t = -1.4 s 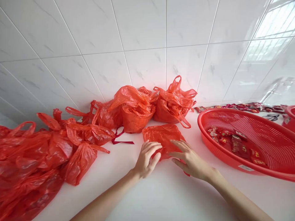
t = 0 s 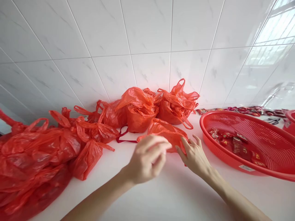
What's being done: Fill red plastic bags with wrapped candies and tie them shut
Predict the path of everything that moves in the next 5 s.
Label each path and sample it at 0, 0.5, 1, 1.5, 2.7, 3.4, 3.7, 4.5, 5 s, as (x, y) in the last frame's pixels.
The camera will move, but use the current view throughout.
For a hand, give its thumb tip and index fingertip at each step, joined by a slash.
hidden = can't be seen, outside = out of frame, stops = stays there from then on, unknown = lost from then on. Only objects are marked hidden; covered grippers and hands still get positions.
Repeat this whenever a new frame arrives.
empty red plastic bag: (168, 135) (174, 135) (172, 145) (168, 154) (170, 153) (173, 155) (173, 157) (173, 156) (175, 158)
left hand: (163, 150)/(172, 147) (170, 137)/(170, 136) (155, 152)/(155, 150) (156, 171)/(155, 165) (158, 159)/(157, 150) (159, 159)/(161, 148) (158, 165)/(159, 151) (166, 156)/(165, 150) (161, 160)/(163, 150)
right hand: (178, 145)/(177, 141) (179, 146)/(181, 155) (182, 144)/(189, 142) (178, 149)/(176, 156) (180, 162)/(181, 152) (189, 163)/(175, 151) (188, 164)/(176, 148) (183, 162)/(176, 146) (192, 166)/(177, 149)

